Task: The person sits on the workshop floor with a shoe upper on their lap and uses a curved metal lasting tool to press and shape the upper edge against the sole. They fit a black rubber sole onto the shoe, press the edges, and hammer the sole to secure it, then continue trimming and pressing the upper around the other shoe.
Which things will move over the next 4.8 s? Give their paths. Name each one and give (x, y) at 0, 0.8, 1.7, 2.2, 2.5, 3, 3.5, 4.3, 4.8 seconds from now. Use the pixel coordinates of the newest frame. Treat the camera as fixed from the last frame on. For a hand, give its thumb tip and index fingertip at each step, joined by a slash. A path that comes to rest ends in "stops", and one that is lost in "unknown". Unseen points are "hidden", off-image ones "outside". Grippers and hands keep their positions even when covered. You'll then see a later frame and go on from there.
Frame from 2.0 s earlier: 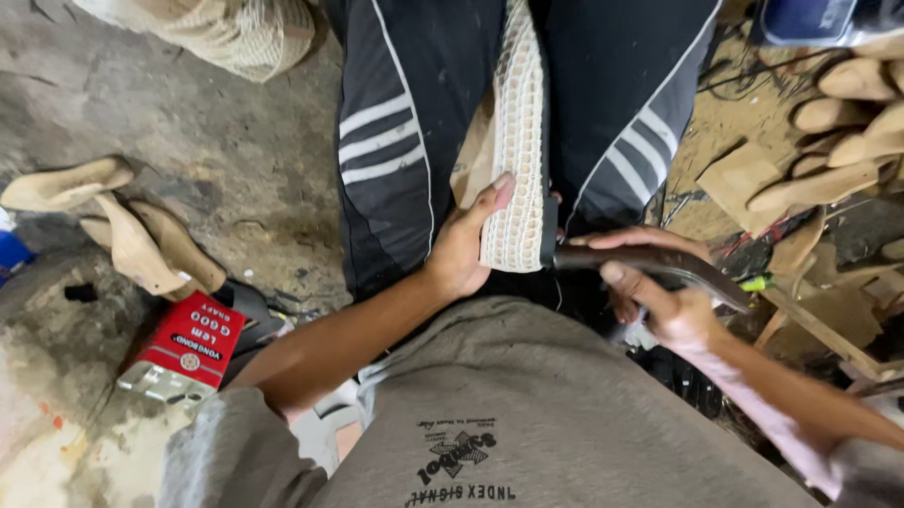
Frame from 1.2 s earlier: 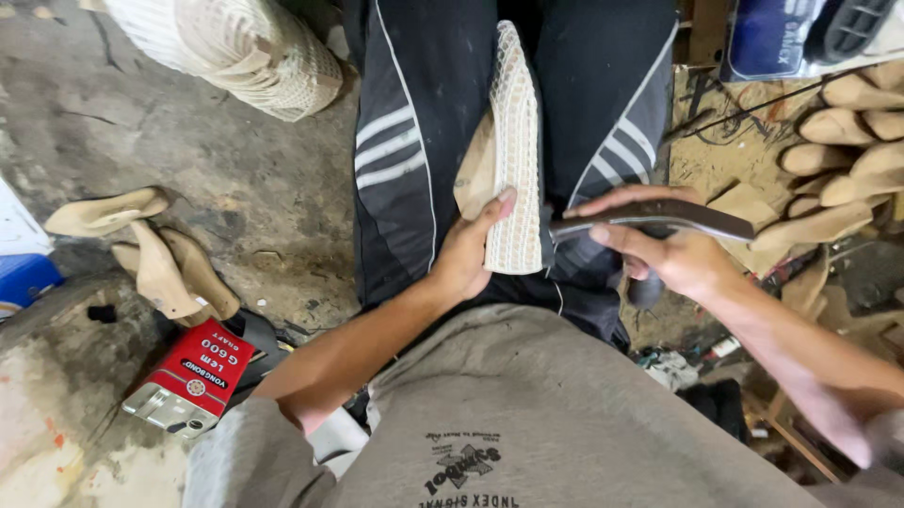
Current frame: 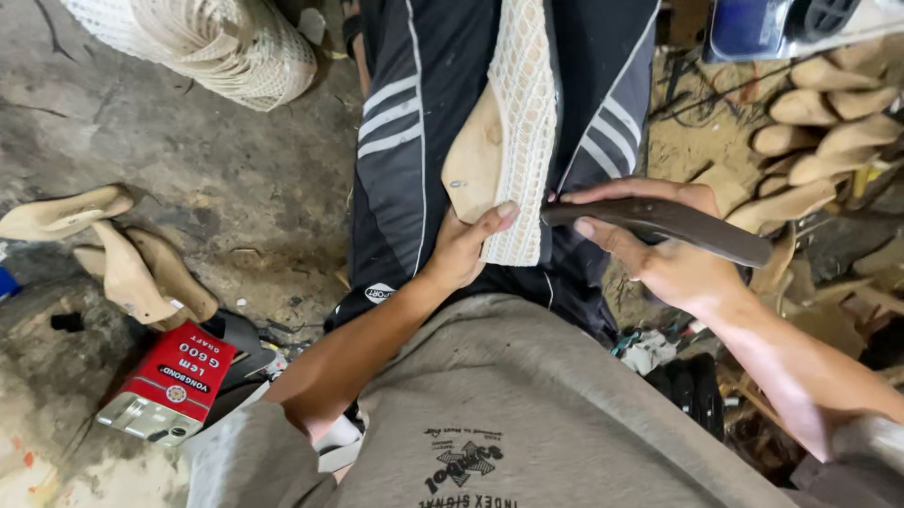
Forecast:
cream mesh shoe with black sole on wooden last: (514, 138) (513, 128) (517, 137) (501, 154) (491, 182) (492, 198) (493, 204) (493, 207) (477, 179)
curved metal hammer with black handle: (655, 223) (636, 202) (660, 153) (635, 168) (611, 210) (635, 214) (668, 165) (654, 144) (622, 80)
left hand: (503, 209)/(511, 183) (505, 204)/(511, 175) (516, 212)/(526, 182) (504, 225)/(506, 193) (491, 252)/(489, 222) (499, 268)/(497, 237) (501, 279)/(496, 245) (506, 278)/(498, 247) (485, 242)/(480, 208)
right hand: (584, 237)/(578, 208) (602, 190)/(596, 167) (617, 139)/(614, 115) (619, 158)/(600, 136) (599, 194)/(580, 178) (591, 208)/(588, 180) (588, 194)/(579, 159) (591, 159)/(582, 128) (584, 65)/(563, 54)

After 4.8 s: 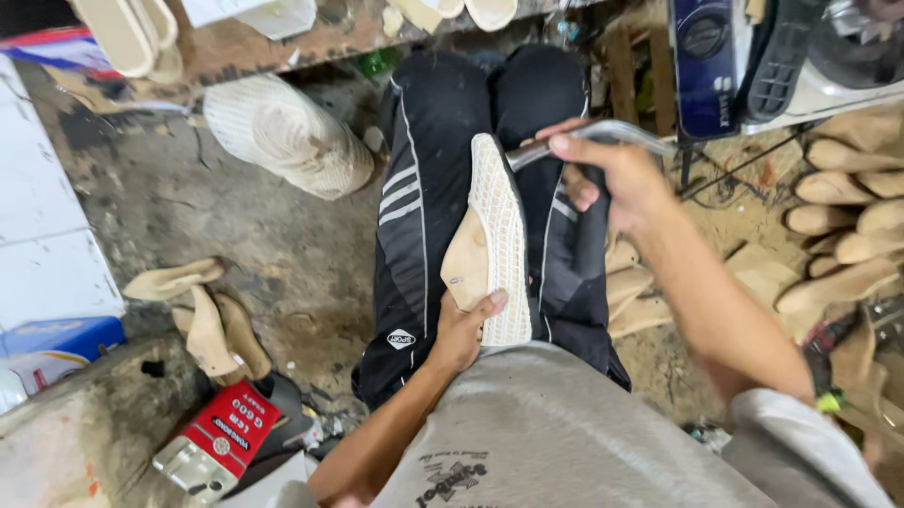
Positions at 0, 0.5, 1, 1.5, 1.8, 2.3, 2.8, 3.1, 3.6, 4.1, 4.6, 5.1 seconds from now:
cream mesh shoe with black sole on wooden last: (493, 246) (473, 132) (488, 115) (489, 105) (477, 99) (485, 98) (482, 92) (496, 96) (495, 95) (483, 100) stops
curved metal hammer with black handle: (593, 155) (656, 208) (665, 180) (640, 112) (605, 71) (593, 66) (548, 169) (793, 335) (563, 211) (585, 163) (749, 237) (660, 176)
left hand: (500, 300)/(498, 272) (391, 135)/(374, 100) (418, 94)/(397, 70) (428, 92)/(400, 67) (436, 90)/(407, 67) (418, 66)/(401, 47) (404, 69)/(387, 53) (395, 78)/(394, 66) (381, 72)/(387, 62) (371, 76)/(379, 66) (371, 84)/(375, 68) (372, 84)/(376, 70)
right hand: (559, 146)/(545, 140) (616, 182)/(624, 153) (602, 152)/(604, 132) (577, 131)/(570, 101) (553, 123)/(545, 91) (496, 49)/(514, 70) (512, 158)/(527, 103) (592, 257)/(607, 221) (491, 197)/(492, 199) (542, 201)/(552, 179) (638, 224)/(615, 214) (603, 190)/(601, 202)

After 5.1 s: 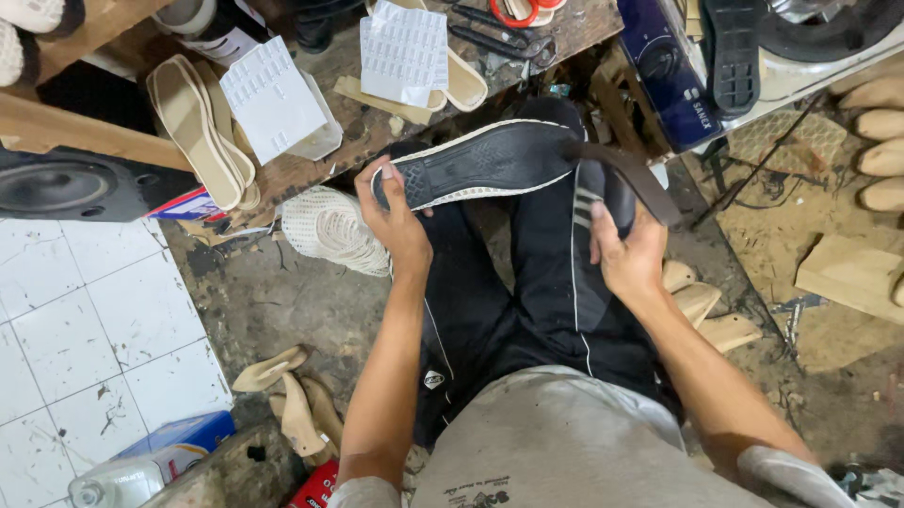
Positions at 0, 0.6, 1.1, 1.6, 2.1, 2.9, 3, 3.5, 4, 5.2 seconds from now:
cream mesh shoe with black sole on wooden last: (480, 162) (488, 162) (490, 161) (472, 167) (489, 159) (494, 162) (495, 166) (494, 202) (502, 236) (490, 261)
curved metal hammer with black handle: (621, 181) (755, 208) (548, 157) (481, 162) (466, 192) (482, 201) (503, 236) (581, 361) stops
left hand: (386, 172)/(389, 161) (368, 167)/(408, 155) (373, 166)/(411, 158) (367, 169)/(415, 155) (363, 171)/(410, 153) (372, 174)/(411, 157) (373, 182)/(400, 162) (389, 232)/(422, 187) (400, 241)/(450, 220) (373, 242)/(399, 190)
right hand: (597, 209)/(602, 220) (762, 235)/(710, 195) (559, 204)/(554, 186) (498, 200)/(502, 187) (487, 229)/(487, 211) (478, 230)/(488, 229) (515, 259)/(522, 244) (580, 240)/(608, 190) (539, 238)/(546, 182) (552, 306)/(523, 297)

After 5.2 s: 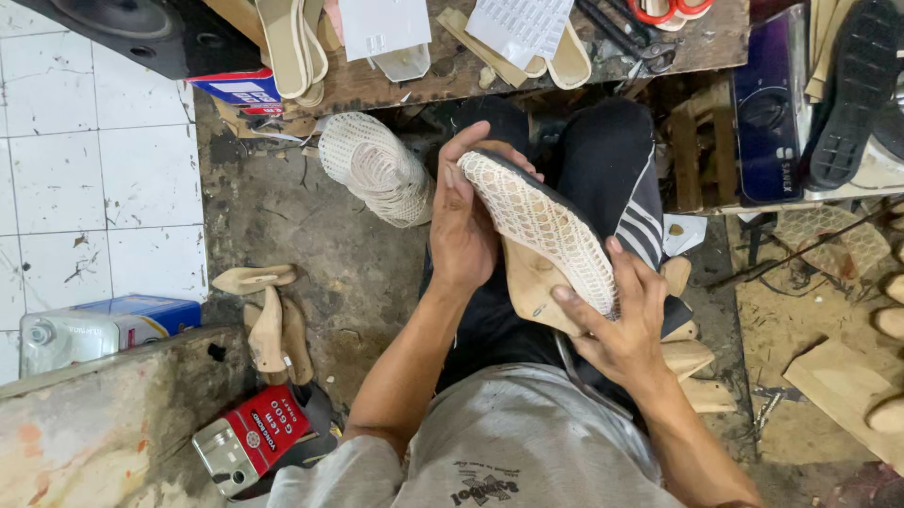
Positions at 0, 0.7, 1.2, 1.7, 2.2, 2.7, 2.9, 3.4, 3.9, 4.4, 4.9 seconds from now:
cream mesh shoe with black sole on wooden last: (542, 240) (566, 224) (590, 238) (592, 176) (559, 133) (531, 151) (527, 154) (573, 160) (531, 275) (523, 268) (528, 261)
curved metal hammer with black handle: (590, 370) (590, 370) (590, 370) (590, 370) (590, 370) (590, 370) (590, 370) (590, 370) (590, 370) (651, 360) (662, 208)
left hand: (445, 175)/(487, 134) (470, 168)/(497, 127) (525, 187)/(515, 133) (501, 144)/(469, 102) (437, 147)/(415, 111) (460, 116)/(516, 99) (463, 119)/(524, 100) (477, 180)/(499, 158) (543, 242)/(561, 205) (532, 205)/(567, 192) (557, 207)/(577, 224)
right hand: (574, 309)/(556, 288) (621, 312)/(636, 253) (657, 285)/(596, 248) (738, 222)/(665, 179) (716, 172)/(649, 135) (699, 204)/(590, 151) (691, 205)/(577, 153) (563, 225)/(633, 146) (580, 311)/(593, 250) (638, 377)/(617, 348) (638, 234)/(607, 235)

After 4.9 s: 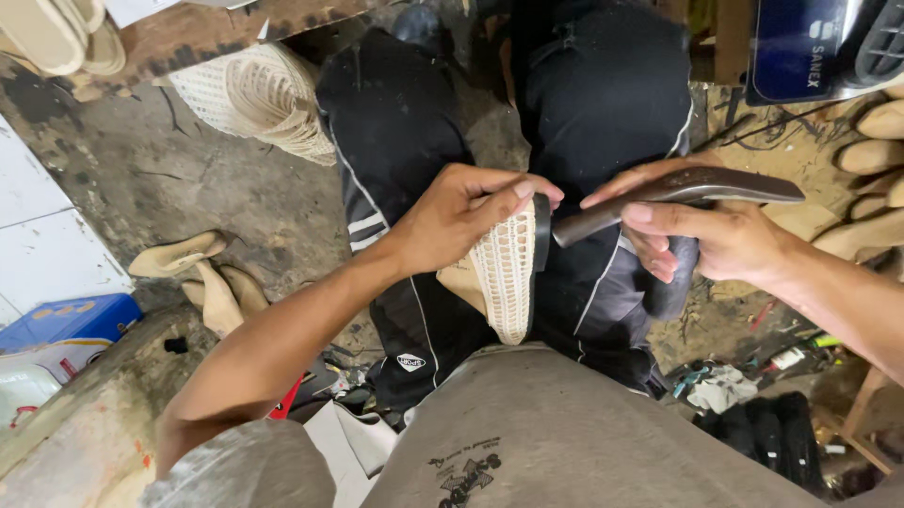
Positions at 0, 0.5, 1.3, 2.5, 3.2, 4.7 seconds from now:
cream mesh shoe with black sole on wooden last: (503, 265) (498, 267) (498, 252) (510, 260) (536, 305) (609, 194)
curved metal hammer with black handle: (675, 203) (664, 204) (663, 184) (665, 274) (670, 496) (670, 496)
left hand: (530, 191)/(556, 200) (522, 198)/(550, 206) (524, 174)/(549, 178) (503, 191)/(512, 175) (536, 258)/(540, 256) (438, 216)/(397, 138)
right hand: (637, 216)/(595, 208) (624, 217)/(589, 208) (610, 188)/(581, 184) (610, 253)/(601, 213) (534, 293)/(575, 259) (715, 243)/(711, 160)

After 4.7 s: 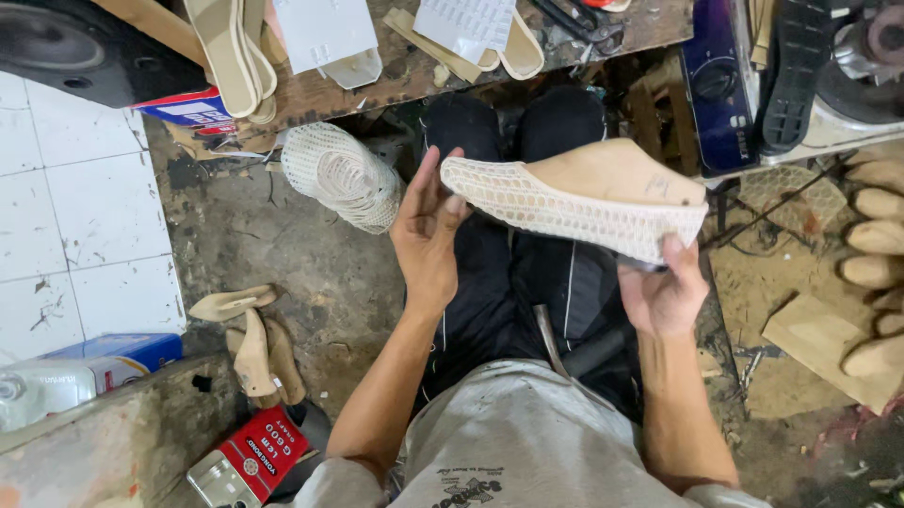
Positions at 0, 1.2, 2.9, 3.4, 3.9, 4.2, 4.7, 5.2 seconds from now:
cream mesh shoe with black sole on wooden last: (582, 198) (525, 241) hidden hidden hidden hidden hidden hidden
cream mesh shoe without outsole: hidden hidden hidden hidden (529, 138) (521, 208) (521, 229) (498, 223)
left hand: (454, 199)/(432, 152) (463, 151)/(485, 126) (470, 222)/(484, 207) (463, 208)/(472, 192) (470, 78)/(485, 42) (523, 187)/(513, 144) (513, 189)/(527, 168) (489, 165)/(512, 148)
right hand: (673, 241)/(665, 189) (541, 316)/(555, 275) unknown

